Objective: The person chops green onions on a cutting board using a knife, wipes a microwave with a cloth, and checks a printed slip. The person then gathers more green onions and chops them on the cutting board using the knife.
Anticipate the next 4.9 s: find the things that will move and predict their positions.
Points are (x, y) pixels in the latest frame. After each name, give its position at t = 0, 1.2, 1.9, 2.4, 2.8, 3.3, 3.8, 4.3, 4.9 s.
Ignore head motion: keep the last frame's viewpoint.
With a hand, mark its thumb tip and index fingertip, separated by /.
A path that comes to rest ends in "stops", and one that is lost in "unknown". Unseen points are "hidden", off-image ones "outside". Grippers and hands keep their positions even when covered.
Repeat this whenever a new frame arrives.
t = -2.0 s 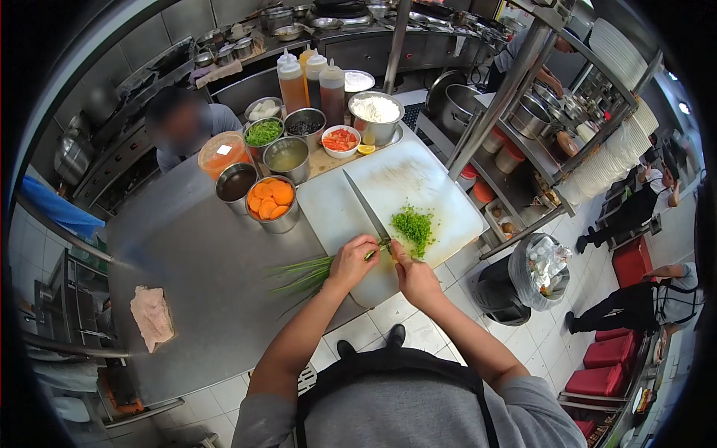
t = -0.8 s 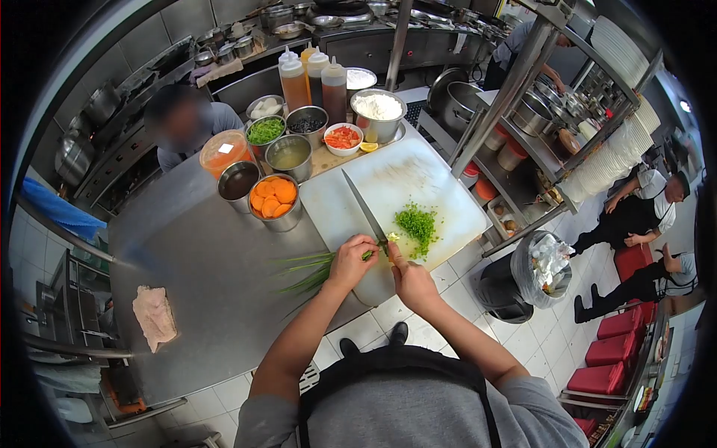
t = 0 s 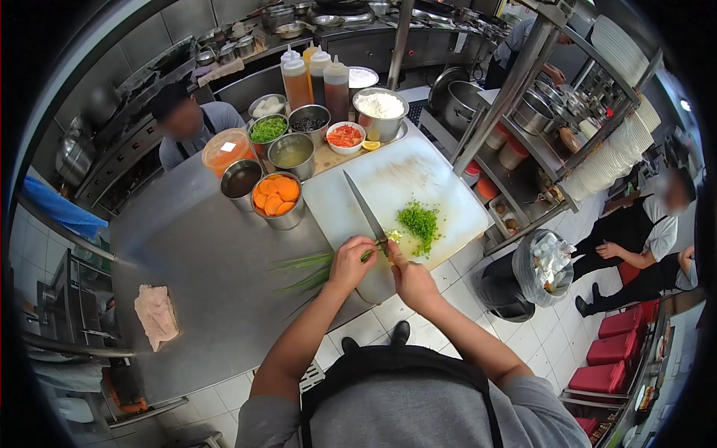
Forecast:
chef's knife with orange handle: (374, 222) (369, 225) (366, 224) (389, 217) (383, 221) (381, 219) (381, 222) (377, 222) (373, 222)
left hand: (374, 253)/(373, 249) (367, 258)/(367, 252) (366, 261)/(367, 256) (386, 250)/(384, 237) (378, 258)/(373, 251) (379, 254)/(377, 248) unknown
right hand: (394, 269)/(393, 240) (390, 272)/(388, 243) (385, 272)/(384, 245) (412, 258)/(411, 231) (407, 264)/(404, 238) (405, 265)/(402, 240) (406, 262)/(400, 235) (401, 268)/(398, 241) (399, 269)/(394, 242)

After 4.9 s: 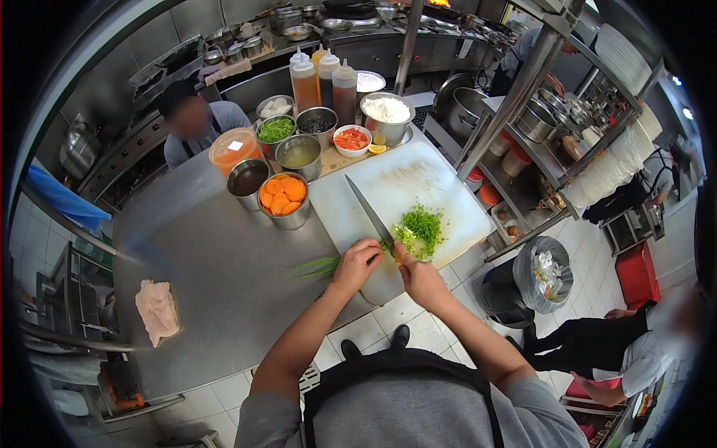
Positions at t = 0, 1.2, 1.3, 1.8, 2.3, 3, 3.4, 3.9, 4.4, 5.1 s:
chef's knife with orange handle: (379, 224) (371, 226) (372, 226) (367, 225) (369, 226) (360, 225) (360, 226) (359, 227) (357, 230) (388, 224)
bunch of green onions: (332, 265) (328, 268) (328, 267) (325, 269) (325, 270) (322, 272) (321, 274) (319, 273) (317, 273) (341, 264)
left hand: (379, 259)/(378, 253) (375, 258)/(375, 253) (374, 259)/(374, 254) (371, 260)/(371, 254) (370, 260)/(370, 255) (366, 261)/(366, 256) (365, 263)/(365, 258) (363, 263)/(362, 258) (360, 263)/(359, 258) (384, 259)/(383, 255)
right hand: (402, 271)/(398, 244) (394, 274)/(392, 246) (398, 271)/(394, 241) (393, 275)/(390, 249) (394, 273)/(390, 244) (386, 278)/(384, 251) (388, 274)/(384, 246) (383, 277)/(382, 250) (381, 279)/(378, 251) (414, 269)/(411, 243)

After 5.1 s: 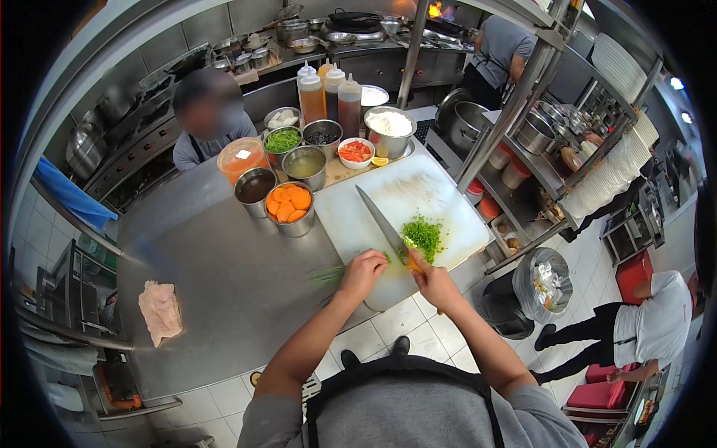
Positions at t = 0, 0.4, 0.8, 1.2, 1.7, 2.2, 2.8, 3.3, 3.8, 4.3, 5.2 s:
bunch of green onions: (344, 271) (370, 270) (366, 271) (363, 272) (362, 272) (360, 273) (359, 274) (358, 272) (358, 274) stops
right hand: (414, 276)/(411, 251) (418, 276)/(416, 250) (417, 281)/(415, 256) (413, 280)/(411, 255) (416, 280)/(412, 254) (414, 282)/(412, 256) (412, 282)/(410, 256) (406, 286)/(404, 259) (410, 285)/(407, 259) (404, 286)/(403, 260) (403, 291)/(401, 264)

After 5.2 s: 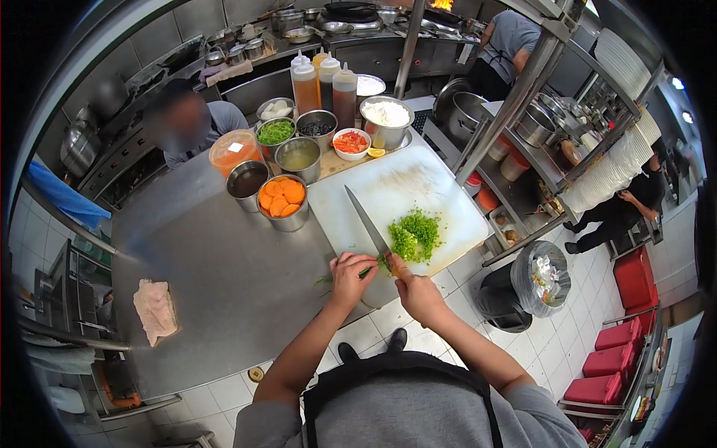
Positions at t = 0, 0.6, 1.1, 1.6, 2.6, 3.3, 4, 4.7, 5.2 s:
chef's knife with orange handle: (375, 234) (374, 234) (368, 234) (379, 236) (394, 226) (393, 232) (388, 231) stops
bunch of green onions: (358, 272) (357, 273) (357, 273) (361, 274) (379, 267) stops
left hand: (376, 270)/(375, 265) (373, 270)/(372, 267) (371, 271)/(371, 268) (373, 271)/(372, 268) (394, 265)/(393, 260) (393, 269)/(392, 264) (391, 266)/(388, 262) (387, 268)/(387, 262) (385, 267)/(382, 253)
right hand: (400, 288)/(398, 260) (398, 285)/(396, 255) (391, 287)/(390, 259) (406, 281)/(404, 256) (417, 276)/(415, 250) (415, 282)/(413, 253) (407, 283)/(407, 255) stops

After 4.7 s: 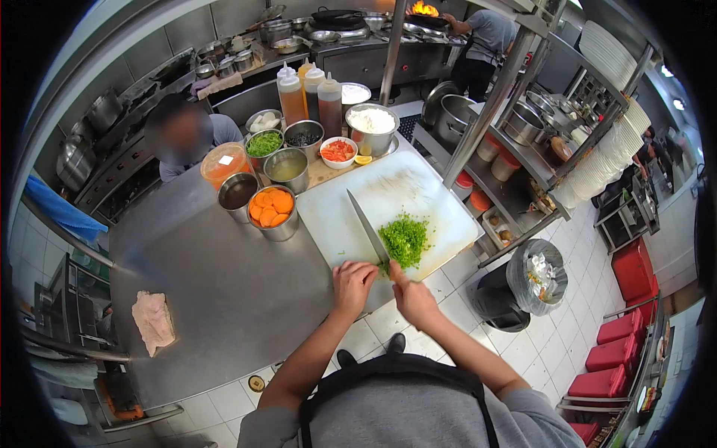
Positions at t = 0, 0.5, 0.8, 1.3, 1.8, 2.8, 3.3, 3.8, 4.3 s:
chef's knife with orange handle: (374, 237) (372, 239) (371, 238) (371, 239) (368, 239) (366, 243) (364, 243) stops
bunch of green onions: (367, 273) (364, 274) (364, 274) (363, 276) (362, 278) (357, 279) stops
left hand: (376, 273)/(375, 267) (374, 273)/(371, 258) (375, 273)/(369, 259) (374, 273)/(370, 261) (371, 277)/(369, 265) (369, 276)/(365, 261) (366, 278)/(362, 266) stops
right hand: (397, 288)/(395, 261) (395, 291)/(393, 264) (395, 288)/(392, 261) (393, 288)/(391, 260) (389, 290)/(389, 263) (387, 297)/(386, 268) (385, 296)/(383, 267) (382, 295)/(382, 267) (379, 295)/(378, 267)

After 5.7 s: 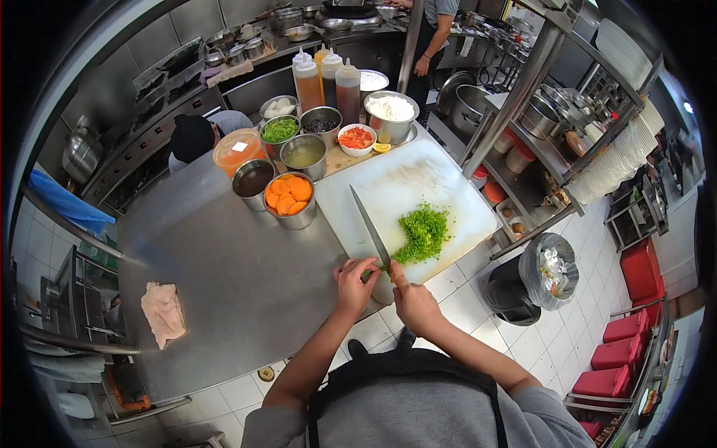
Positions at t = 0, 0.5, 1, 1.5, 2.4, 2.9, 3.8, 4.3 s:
chef's knife with orange handle: (374, 234) (375, 234) (372, 235) (370, 236) (436, 197) (441, 198) hidden hidden
left hand: (379, 273)/(376, 260) (377, 273)/(374, 260) (374, 275)/(372, 263) (372, 274)/(370, 258) (361, 246)/(363, 233) (363, 245)/(364, 245) (568, 299)/(568, 297) (593, 309)/(595, 305)
right hand: (396, 291)/(396, 261) (396, 288)/(395, 257) (389, 292)/(391, 263) (387, 293)/(389, 264) (453, 239)/(457, 207) (458, 238)/(463, 219) (544, 414)/(548, 408) outside

